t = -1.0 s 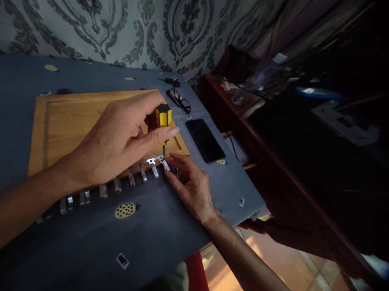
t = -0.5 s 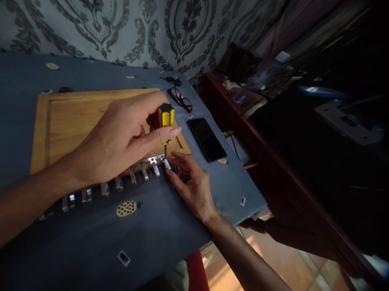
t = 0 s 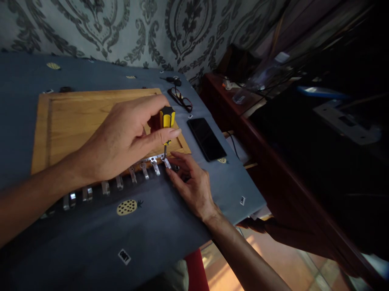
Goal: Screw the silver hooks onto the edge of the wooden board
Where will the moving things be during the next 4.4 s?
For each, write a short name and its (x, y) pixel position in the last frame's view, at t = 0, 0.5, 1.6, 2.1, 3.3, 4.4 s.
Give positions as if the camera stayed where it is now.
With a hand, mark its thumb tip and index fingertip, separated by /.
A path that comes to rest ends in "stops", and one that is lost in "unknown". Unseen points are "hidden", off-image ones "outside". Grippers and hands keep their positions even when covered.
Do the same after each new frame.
left hand: (174, 131)/(158, 135) (175, 132)/(152, 137) (169, 137)/(158, 142) (167, 135)/(168, 128) unknown

